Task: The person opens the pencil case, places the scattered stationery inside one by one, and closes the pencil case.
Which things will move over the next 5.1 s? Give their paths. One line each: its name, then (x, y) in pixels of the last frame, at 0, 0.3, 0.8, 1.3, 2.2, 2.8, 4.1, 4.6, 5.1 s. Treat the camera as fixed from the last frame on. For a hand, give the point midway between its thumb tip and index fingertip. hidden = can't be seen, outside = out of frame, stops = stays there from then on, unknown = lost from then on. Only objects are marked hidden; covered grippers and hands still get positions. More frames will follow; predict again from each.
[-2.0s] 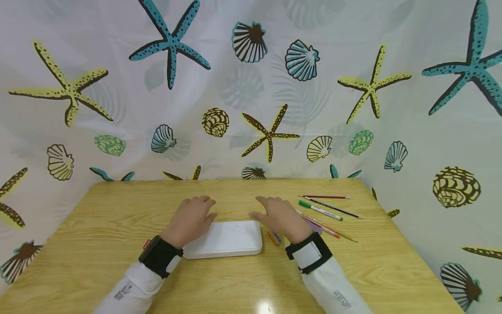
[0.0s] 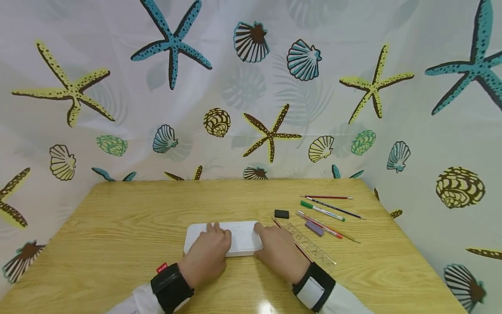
left hand: (225, 240) (227, 237) (229, 237) (229, 237) (229, 236) (228, 241) (222, 222) (225, 220) (216, 198)

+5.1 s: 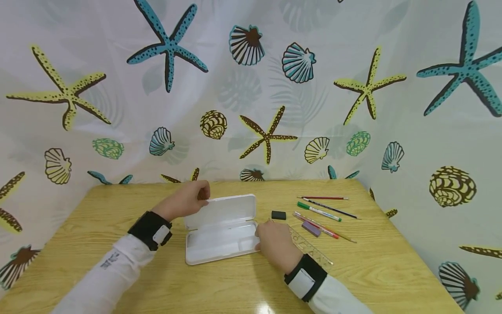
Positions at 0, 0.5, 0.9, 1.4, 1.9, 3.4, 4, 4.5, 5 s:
left hand: (213, 200) (207, 200) (207, 208) (207, 212) (195, 204) (192, 232) stops
right hand: (257, 238) (257, 239) (257, 239) (257, 239) (257, 240) (257, 239) (267, 217) (268, 221) (269, 231)

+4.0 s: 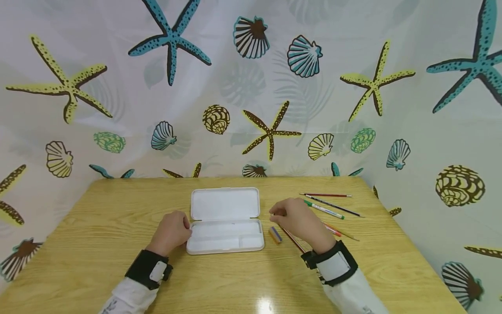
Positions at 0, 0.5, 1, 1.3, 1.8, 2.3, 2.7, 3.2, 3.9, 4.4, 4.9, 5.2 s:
orange and blue eraser: (275, 235) (275, 235) (275, 236) (275, 236) (273, 236) (270, 231) (259, 229) (248, 238) stops
right hand: (270, 214) (271, 218) (271, 228) (273, 229) (271, 230) (269, 225) (259, 226) (247, 234) (244, 237) (247, 236) (247, 233) (247, 229)

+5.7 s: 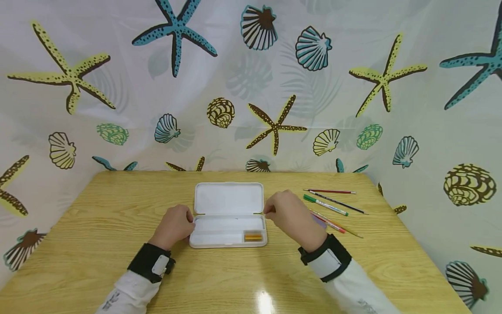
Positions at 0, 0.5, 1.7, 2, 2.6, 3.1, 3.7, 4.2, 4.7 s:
red pencil: (295, 234) (295, 234) (295, 234) (297, 237) (294, 240) (293, 240) (293, 238) (291, 230) (268, 208)
right hand: (266, 213) (289, 214) (289, 225) (289, 227) (289, 231) (290, 231) (289, 228) (285, 222) (263, 203)

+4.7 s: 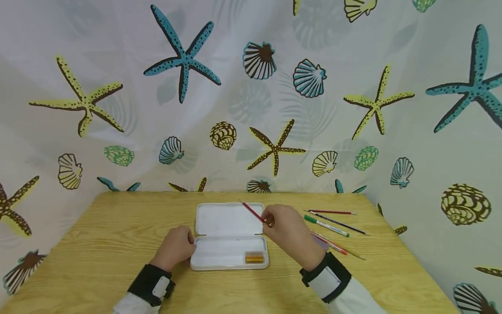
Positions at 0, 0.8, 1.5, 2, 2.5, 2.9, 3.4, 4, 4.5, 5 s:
red pencil: (269, 226) (231, 223) (229, 243) (230, 247) stops
right hand: (264, 221) (229, 222) (228, 239) (229, 242) (229, 242) (230, 241) (242, 238) (274, 221) (294, 228) (307, 245)

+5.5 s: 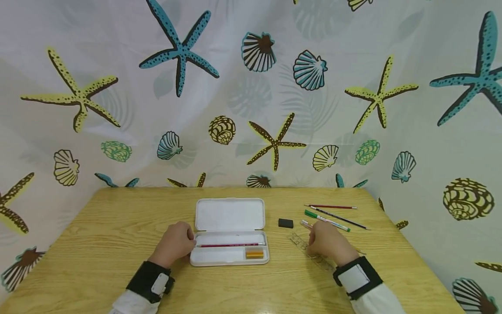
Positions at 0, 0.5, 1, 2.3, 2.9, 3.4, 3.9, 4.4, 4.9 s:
clear plastic ruler: (313, 253) (313, 253) (313, 253) (310, 254) (311, 253) (310, 251) (307, 250) (295, 239) (273, 225)
right hand: (308, 246) (308, 246) (309, 247) (308, 249) (308, 248) (307, 243) (304, 241) (289, 232) (269, 220)

